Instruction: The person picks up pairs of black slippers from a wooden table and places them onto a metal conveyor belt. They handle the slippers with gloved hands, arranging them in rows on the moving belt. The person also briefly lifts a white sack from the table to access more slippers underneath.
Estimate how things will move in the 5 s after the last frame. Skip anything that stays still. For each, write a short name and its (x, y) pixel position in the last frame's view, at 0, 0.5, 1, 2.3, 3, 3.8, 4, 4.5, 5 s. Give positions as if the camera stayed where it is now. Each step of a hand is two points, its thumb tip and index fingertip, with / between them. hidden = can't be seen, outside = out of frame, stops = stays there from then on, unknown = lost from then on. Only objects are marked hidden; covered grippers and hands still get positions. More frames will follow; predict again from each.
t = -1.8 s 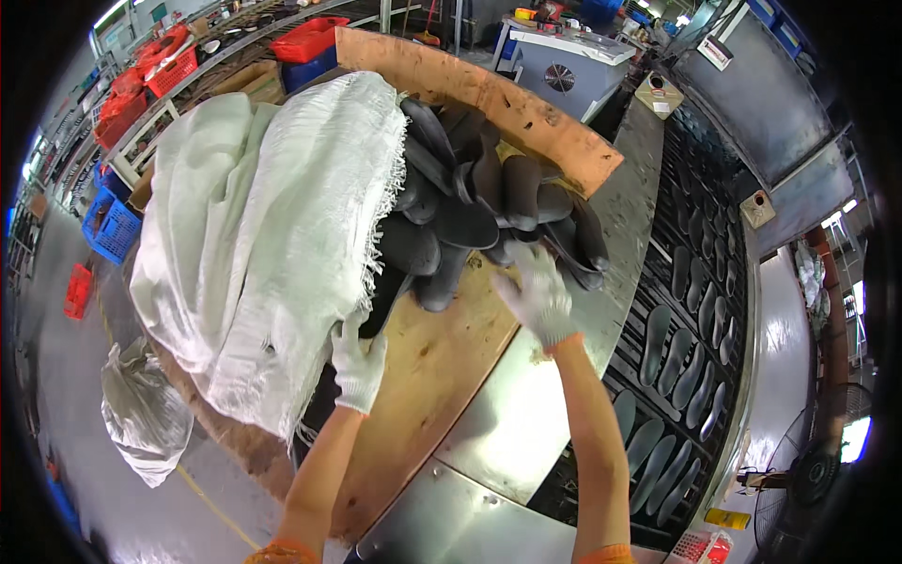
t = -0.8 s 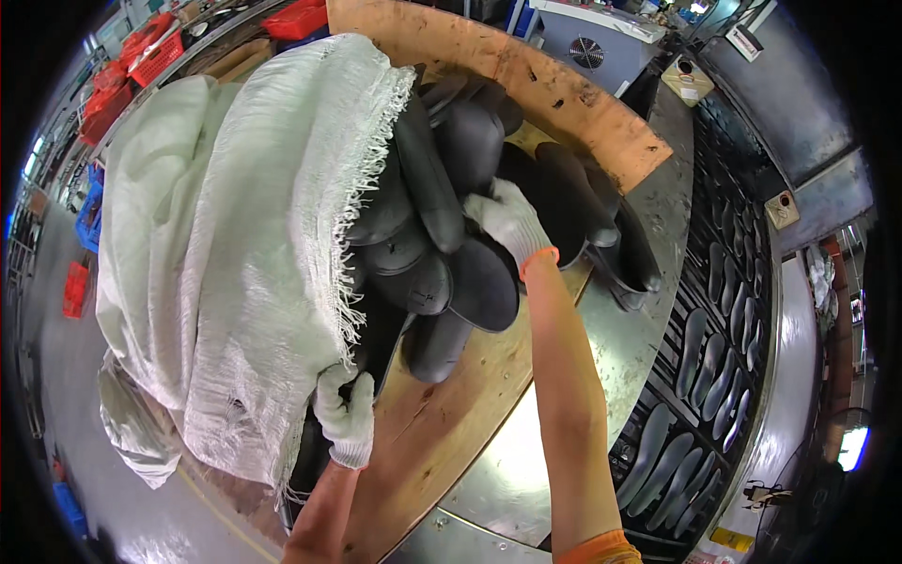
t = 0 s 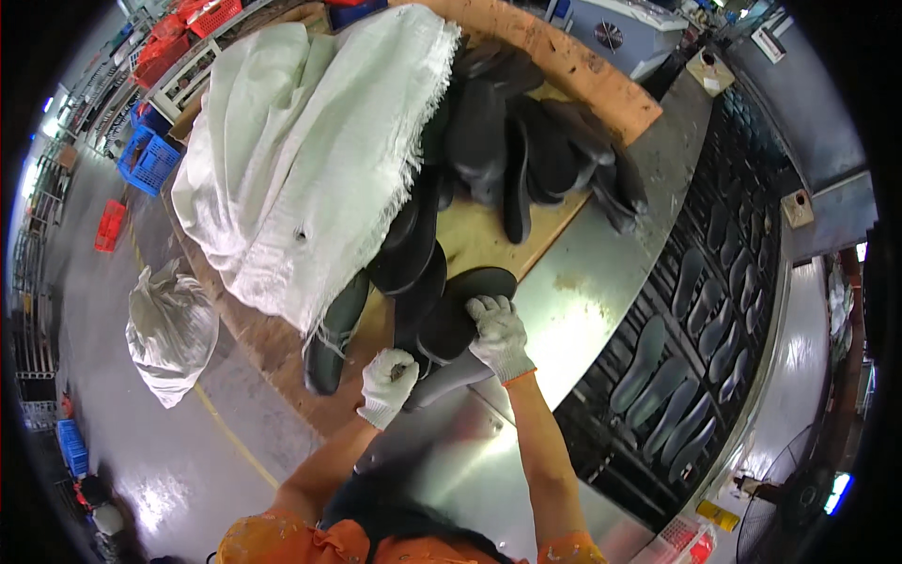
stack of black insoles: (465, 313) (463, 375) (466, 372) (426, 394) (483, 455) (511, 497) (504, 484) (486, 461) (518, 465)
black insole: hidden (408, 250) (416, 257) (437, 409) (437, 409) (437, 409) (437, 409) (437, 409) (481, 397)
black insole: (419, 296) (421, 342) (418, 344) (400, 346) (416, 397) (467, 430) (485, 431) (470, 429) (513, 430)
left hand: (413, 366)/(408, 364) (393, 358)/(384, 344) (421, 272)/(398, 251) (379, 380)/(367, 349) (391, 428)/(397, 408) (436, 458)/(458, 422) (445, 457)/(462, 426) (429, 446)/(443, 427) (432, 377)/(462, 341)
right hand: (475, 331)/(471, 305) (480, 392)/(482, 369) (456, 376)/(516, 360) (415, 398)/(431, 377) (483, 460)/(483, 433) (510, 499)/(518, 479) (510, 493)/(511, 470) (495, 470)/(495, 449) (522, 471)/(520, 462)

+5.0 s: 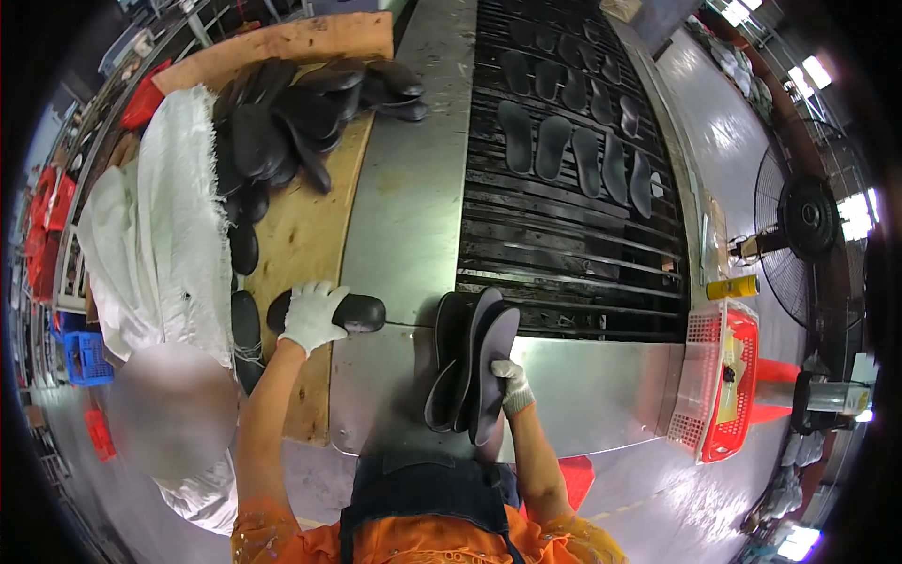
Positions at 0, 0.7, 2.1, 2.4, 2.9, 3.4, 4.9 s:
white woven sack with frayed edge: (162, 240) (162, 240) (162, 240) (162, 240) (162, 240) (146, 260) (154, 252)
stack of black insoles: (479, 364) (566, 268) (591, 246) (601, 223) stops
black insole: (327, 312) (495, 257) (518, 223) stops
left hand: (334, 338)/(334, 294) (470, 251)/(446, 226) (492, 276)/(488, 263) (493, 288)/(489, 276) (393, 310)/(383, 301) (171, 328)/(156, 326) (151, 416)/(119, 388)
right hand: (486, 366)/(480, 360) (580, 266)/(573, 259) (642, 250)/(654, 246) (569, 250)/(576, 230) (571, 272)/(577, 257) (503, 332)/(511, 315) (196, 286)/(202, 216)

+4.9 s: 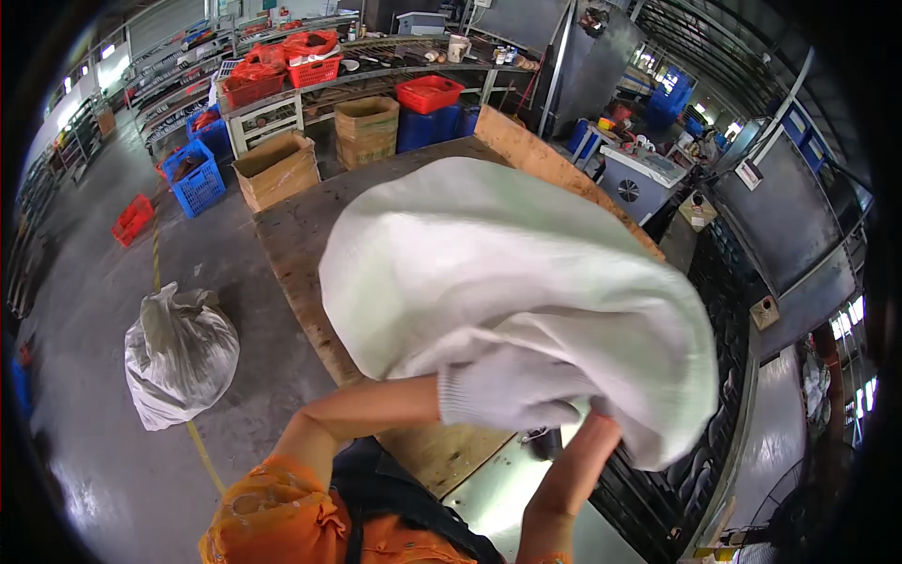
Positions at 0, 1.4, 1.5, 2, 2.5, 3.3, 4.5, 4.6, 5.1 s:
white woven sack with frayed edge: (514, 282) (594, 243) (554, 239) (616, 267) (644, 347) (489, 256) (277, 355) (262, 388) (261, 439)
left hand: (571, 417)/(598, 387) (579, 118)/(590, 99) (605, 123)/(616, 107) (567, 172)/(560, 74) (565, 342)/(577, 317) (405, 316)/(419, 283) (249, 355)/(256, 339) (243, 396)/(249, 382) (236, 451)/(240, 444)
right hand: (568, 356)/(596, 323) (682, 189)/(708, 168) (612, 195)/(638, 166) (687, 248)/(714, 225) (785, 308)/(805, 302) (472, 484)/(469, 464) (284, 429)/(260, 411) (258, 431)/(238, 412) (290, 452)/(293, 443)

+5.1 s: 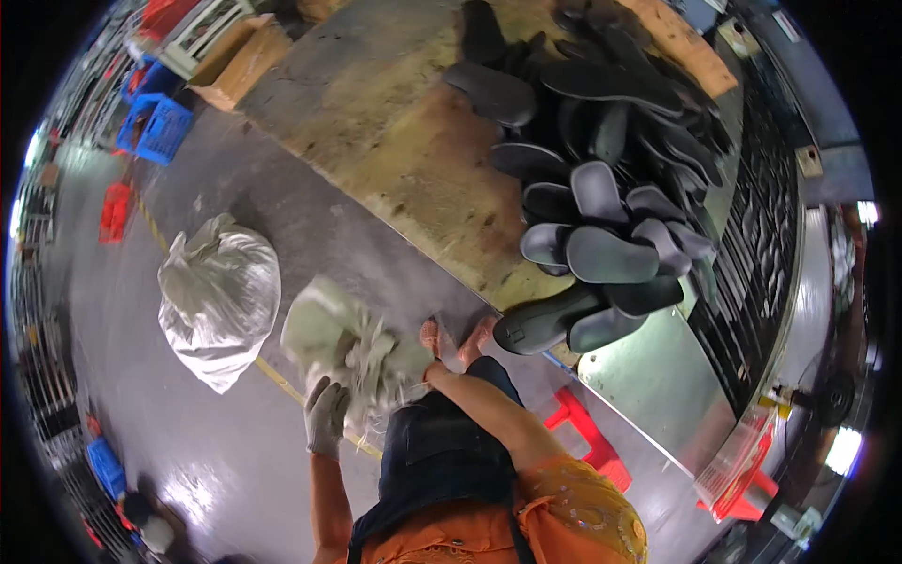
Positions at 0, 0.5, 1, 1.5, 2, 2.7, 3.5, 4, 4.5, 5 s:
stack of black insoles: (641, 293) (641, 293) (645, 292) (609, 327) (635, 363) (626, 340) (640, 337) (727, 324) (742, 289) (743, 291)
pair of black insoles: (612, 257) (612, 257) (612, 257) (612, 257) (612, 257) (622, 298) (611, 326) (730, 301) (738, 266) (734, 254)
black insole: (547, 319) (547, 319) (564, 325) (601, 318) (642, 344) (645, 333) hidden hidden hidden hidden
left hand: (332, 383)/(332, 370) (421, 330)/(414, 308) (529, 346)/(519, 322) (559, 358)/(547, 334) (584, 372)/(593, 356) (593, 313)/(592, 290) (578, 331)/(561, 320) (723, 302)/(715, 298) (734, 259)/(730, 256) (725, 243)/(718, 235)
right hand: (388, 350)/(386, 337) (464, 365)/(469, 361) (638, 294)/(632, 294) (606, 346)/(610, 334) (631, 379)/(642, 371) (626, 356)/(628, 343) (649, 358)/(653, 345) (744, 339)/(744, 327) (760, 302)/(758, 300) (764, 313)/(769, 314)

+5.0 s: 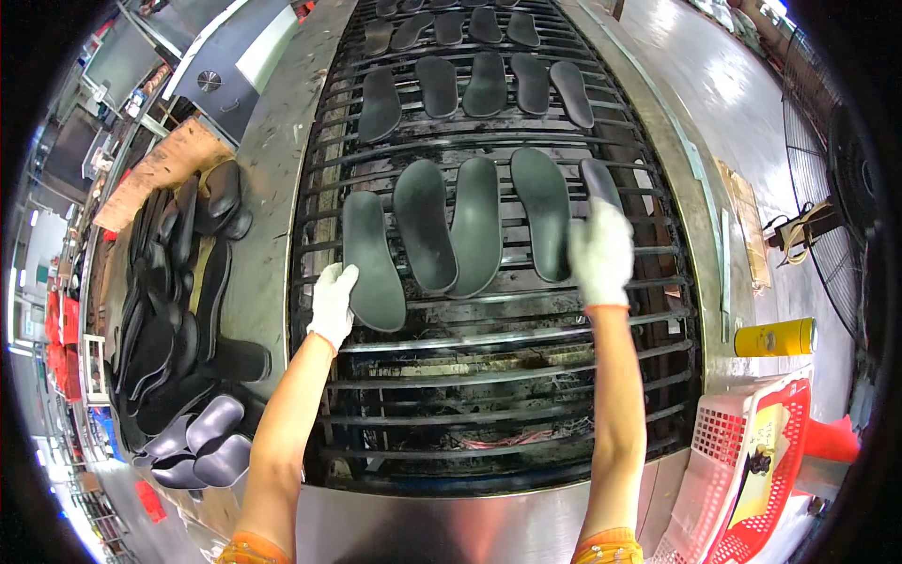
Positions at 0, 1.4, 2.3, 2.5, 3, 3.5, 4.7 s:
stack of black insoles: (543, 214) (525, 150) stops
pair of black insoles: (395, 247) (357, 128) stops
stack of black insoles: hidden (218, 437) (198, 455) (152, 438) (186, 454) (310, 494) (557, 307)
pair of black insoles: hidden (228, 465) (198, 467) (211, 452) (208, 476) (279, 495) (377, 301)
left hand: (348, 270)/(347, 263) (257, 464)/(260, 462) (225, 476)/(221, 467) (229, 461)/(227, 452) (227, 481)/(220, 463) (303, 503)/(303, 481) (315, 401)/(305, 383)
right hand: (569, 228)/(584, 214) (257, 445)/(246, 419) (270, 466)/(265, 434) (214, 430)/(207, 398) (232, 472)/(229, 448) (352, 523)/(345, 486) (568, 287)/(579, 262)

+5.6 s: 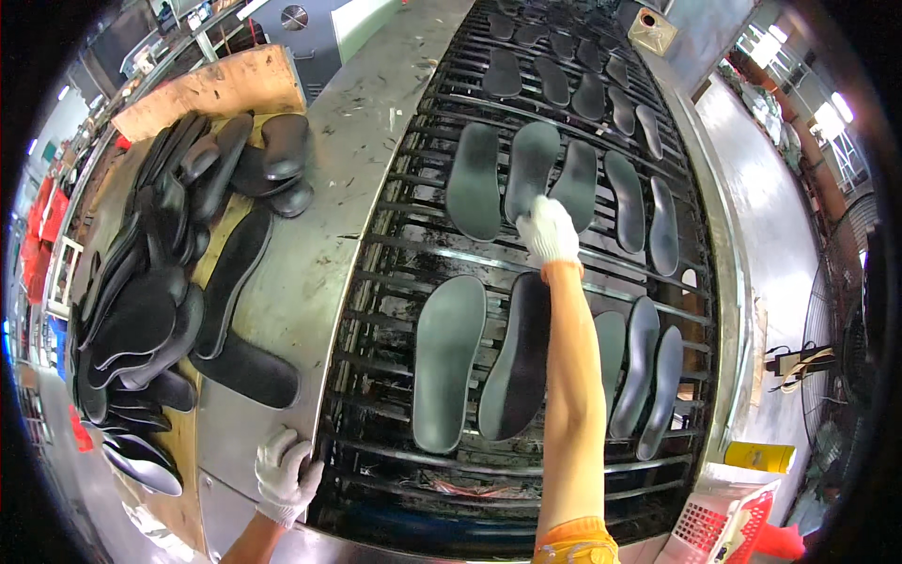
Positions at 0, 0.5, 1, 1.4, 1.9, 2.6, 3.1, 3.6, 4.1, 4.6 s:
pair of black insoles: hidden hidden hidden hidden (169, 396) (224, 497) (228, 522) (221, 498) (191, 410) (232, 293)
black insole: hidden hidden hidden (128, 328) (158, 327) (254, 495) (230, 490) (251, 533) (274, 458) (277, 389)
left hand: (314, 465)/(306, 447) (322, 452)/(314, 438) (315, 501)/(309, 491) (229, 458)/(214, 439) (168, 381)/(177, 375) (246, 533)/(233, 498) (246, 547)/(234, 519) (245, 543)/(233, 518) (199, 454)/(203, 428) (219, 327)/(228, 313)
right hand: (526, 218)/(534, 216) (461, 535)/(463, 514) (420, 530)/(444, 501) (235, 429)/(221, 388) (166, 317)/(179, 252) (272, 514)/(276, 500) (270, 525)/(249, 478) (249, 562)/(265, 515) (276, 485)/(280, 444) (279, 426)/(299, 394)

